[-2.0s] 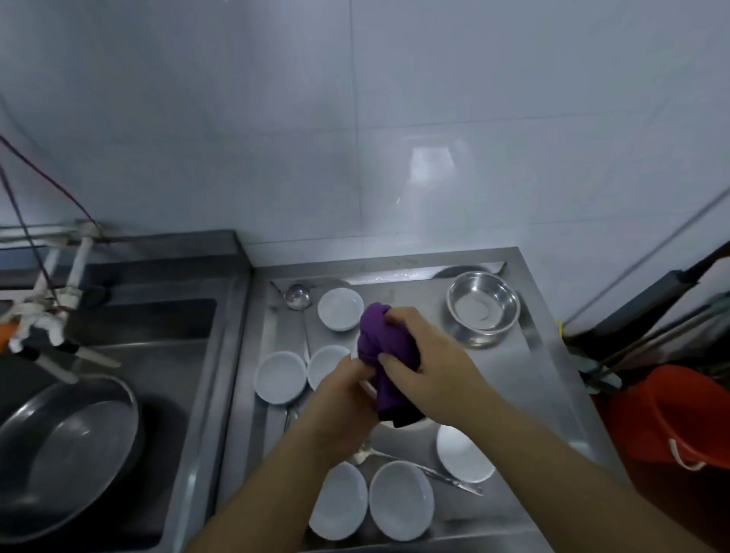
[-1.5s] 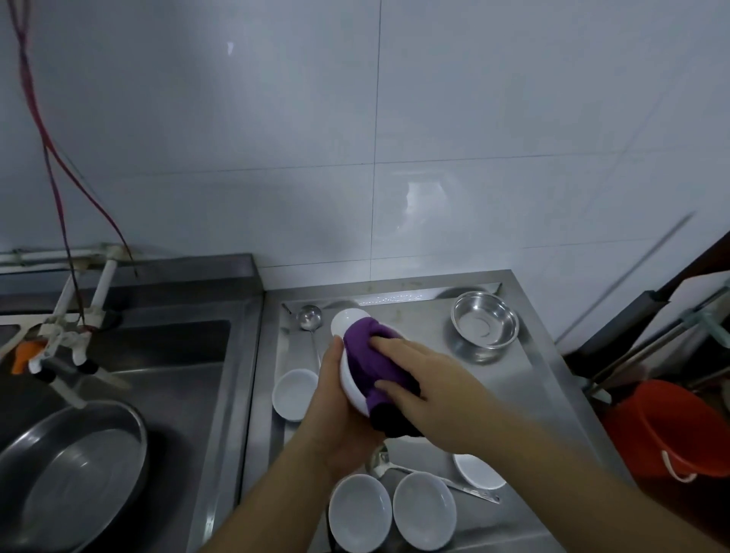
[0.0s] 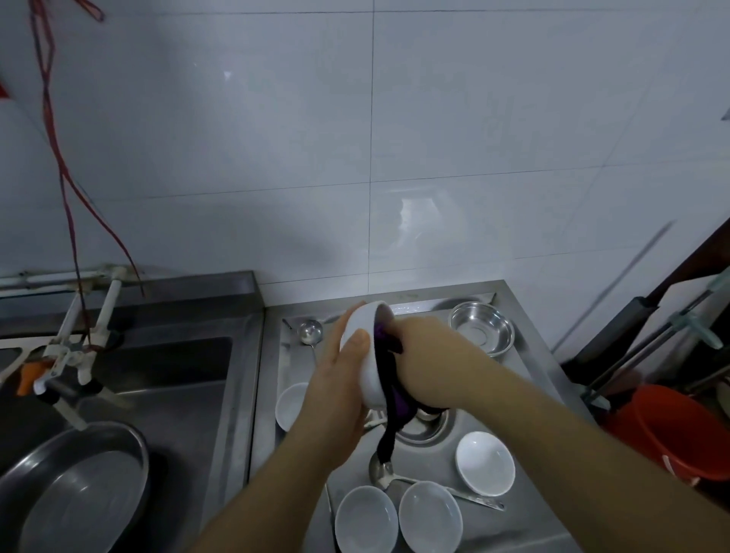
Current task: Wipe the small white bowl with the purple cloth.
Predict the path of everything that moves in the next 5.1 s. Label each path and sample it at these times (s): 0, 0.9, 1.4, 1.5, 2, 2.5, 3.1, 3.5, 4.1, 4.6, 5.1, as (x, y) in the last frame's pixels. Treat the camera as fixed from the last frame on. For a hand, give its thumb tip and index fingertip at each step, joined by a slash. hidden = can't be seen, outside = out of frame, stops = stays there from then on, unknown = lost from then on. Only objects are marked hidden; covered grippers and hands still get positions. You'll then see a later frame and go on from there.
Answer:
purple cloth: (397, 385) (457, 403) (445, 413) (439, 415) (384, 329) (410, 293) (435, 341) (434, 345) (411, 314) (429, 363) (447, 396)
small white bowl: (368, 355) (409, 349) (396, 342) (394, 343) (389, 349) (383, 357) (393, 347) (391, 348) (384, 325) (391, 339) (401, 361)
left hand: (368, 333)/(368, 311) (354, 352)/(390, 382) (351, 331)/(379, 321) (355, 334)/(374, 323) (390, 367)/(402, 353) (370, 363)/(380, 354) (377, 346)/(382, 318) (376, 334)/(389, 325) (391, 332)/(408, 323) (408, 374)/(397, 389) (411, 413)/(417, 372)
right hand: (386, 344)/(382, 352) (458, 349)/(410, 333) (439, 346)/(401, 352) (431, 349)/(403, 377) (383, 356)/(377, 330) (404, 277)/(403, 289) (421, 293)/(400, 303) (423, 304)/(407, 314) (408, 311)/(401, 315) (414, 309)/(401, 326) (428, 348)/(426, 350)

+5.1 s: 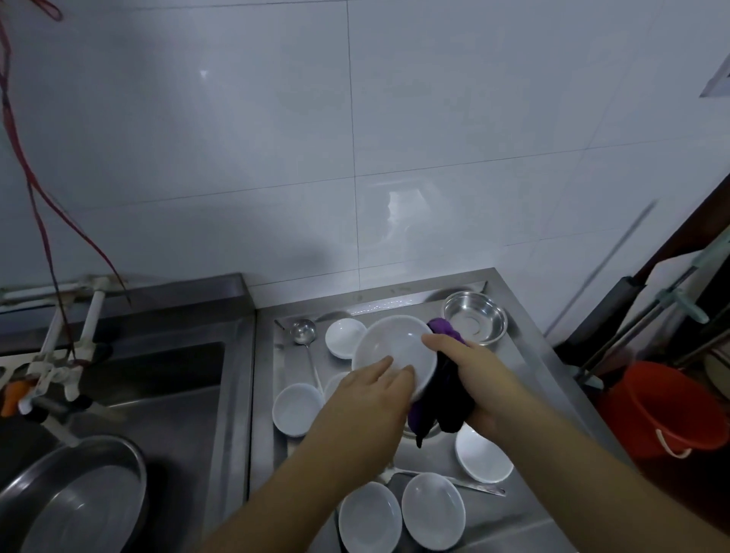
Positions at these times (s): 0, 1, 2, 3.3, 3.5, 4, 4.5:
purple cloth: (443, 388) (564, 398) (549, 377) (554, 407) (542, 380) (438, 361) (380, 368)
small white bowl: (395, 356) (520, 378) (515, 381) stops
small white bowl: (484, 454) (484, 454) (484, 454) (482, 428) (465, 407) (416, 366) (366, 381)
left hand: (408, 407)/(412, 365) (493, 376)/(501, 372) (489, 384)/(489, 381) (470, 437)/(460, 428) (457, 419)/(451, 417) (400, 351)/(423, 355) (353, 345)/(383, 350)
right hand: (421, 341)/(419, 342) (546, 374)/(541, 371) (544, 382)/(543, 368) (539, 398)/(537, 398) (532, 358)/(525, 359) (434, 361)/(425, 337) (381, 380)/(368, 352)

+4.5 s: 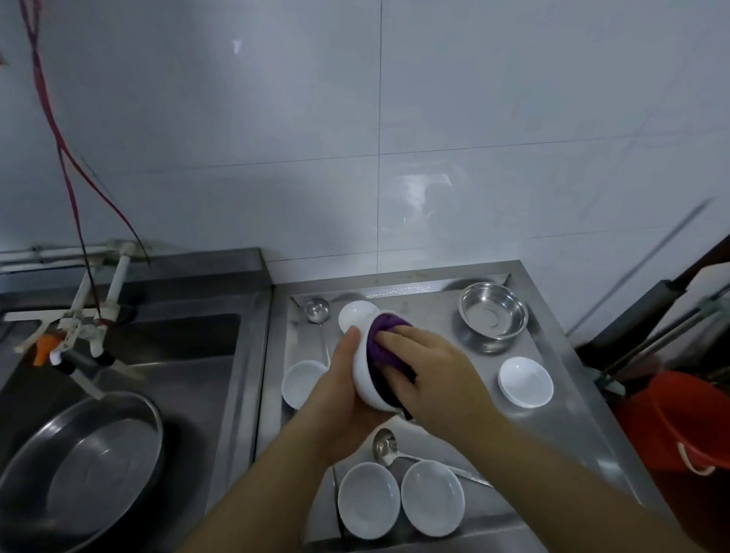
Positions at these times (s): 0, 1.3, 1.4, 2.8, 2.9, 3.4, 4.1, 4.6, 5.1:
purple cloth: (387, 353) (405, 405) (404, 401) (420, 404) (417, 406) (409, 304) (422, 315) (434, 349) (438, 370)
small white bowl: (372, 365) (356, 359) (359, 362) (373, 330) (370, 327) (365, 353) (375, 351) (392, 360) (399, 350)
left hand: (361, 327)/(393, 335) (350, 338)/(364, 327) (348, 343)/(364, 333) (323, 331)/(354, 321) (319, 323)/(350, 312) (357, 351)/(367, 341) (355, 362)/(371, 339) (367, 366)/(388, 340) (387, 383)/(404, 348)
right hand: (387, 366)/(377, 337) (365, 348)/(370, 363) (364, 359)/(364, 371) (416, 330)/(382, 329) (413, 329)/(383, 335) (399, 305)/(402, 295) (417, 278)/(393, 288) (415, 308)/(401, 326) (415, 321)/(403, 324)

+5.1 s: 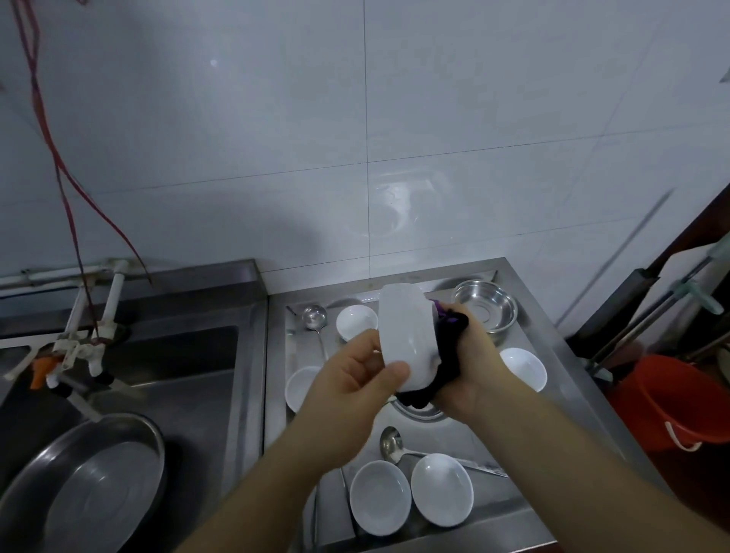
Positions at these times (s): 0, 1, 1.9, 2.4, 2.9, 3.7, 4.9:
purple cloth: (445, 353) (402, 312) (426, 351) (477, 381) (551, 389) (613, 371) (557, 352)
small white bowl: (407, 337) (367, 308) (382, 330) (438, 348) (508, 360) (570, 380) (523, 364)
left hand: (400, 366)/(413, 333) (392, 338)/(404, 312) (388, 373)/(395, 359) (423, 363)/(410, 327) (479, 359)/(487, 354) (549, 379)/(542, 379) (501, 364)/(494, 362)
right hand: (420, 309)/(408, 314) (400, 310)/(394, 289) (415, 298)/(409, 314) (468, 336)/(467, 343) (541, 356)/(533, 366) (600, 374)/(605, 361) (549, 357)/(555, 351)

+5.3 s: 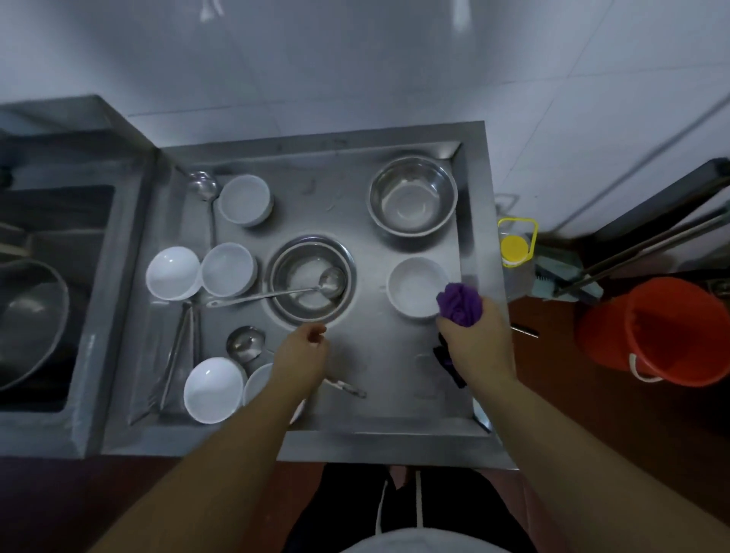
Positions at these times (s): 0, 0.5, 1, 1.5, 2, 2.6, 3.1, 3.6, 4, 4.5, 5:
purple cloth: (457, 316) (331, 359) (277, 374) (298, 391) (272, 383) outside outside outside outside outside outside
small white bowl: (269, 393) (269, 393) (269, 393) (279, 397) (253, 358) outside outside outside outside outside outside
left hand: (323, 340)/(323, 327) (234, 379)/(241, 361) (238, 370)/(247, 357) (264, 367)/(276, 361) (232, 351)/(241, 354) outside/(44, 322) outside outside outside outside outside
right hand: (440, 315)/(454, 312) (319, 366)/(330, 361) (265, 383)/(276, 377) (286, 391)/(298, 387) (252, 362)/(296, 351) outside outside outside outside outside outside

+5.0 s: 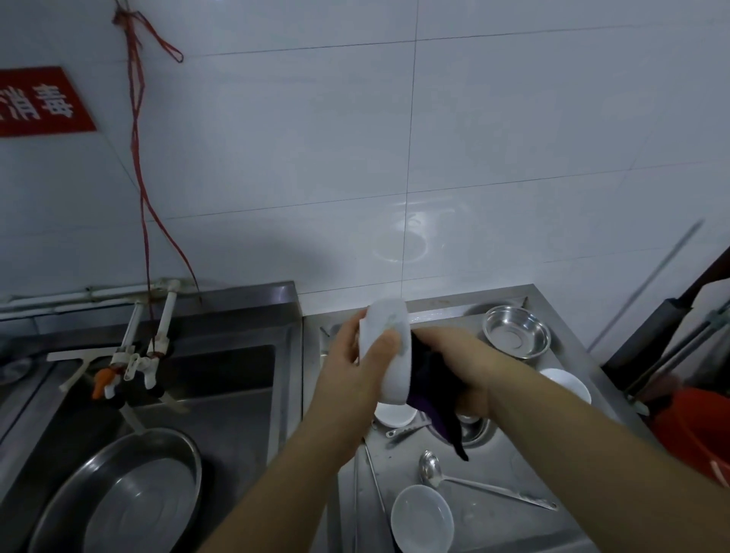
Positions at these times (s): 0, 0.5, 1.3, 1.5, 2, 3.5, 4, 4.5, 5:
purple cloth: (435, 388) (444, 380) (430, 381) (434, 353) (381, 347) (414, 350) (420, 328) (448, 395) (487, 405)
small white bowl: (387, 349) (400, 344) (368, 332) (362, 338) hidden (380, 309) (411, 359) (399, 375) (445, 385)
left hand: (390, 332)/(381, 305) (423, 371)/(383, 292) (321, 340)/(352, 322) (323, 331)/(341, 316) (377, 367)/(391, 352) (402, 346)/(412, 331) (419, 393)/(431, 371) (396, 428)/(417, 400) (407, 386)/(413, 380)
right hand: (393, 334)/(380, 353) (417, 309)/(395, 322) (422, 319)/(400, 323) (445, 297)/(421, 311) (375, 364)/(363, 324) (398, 319)/(380, 328) (422, 301)/(407, 307) (426, 356)/(425, 363) (474, 372)/(466, 371)

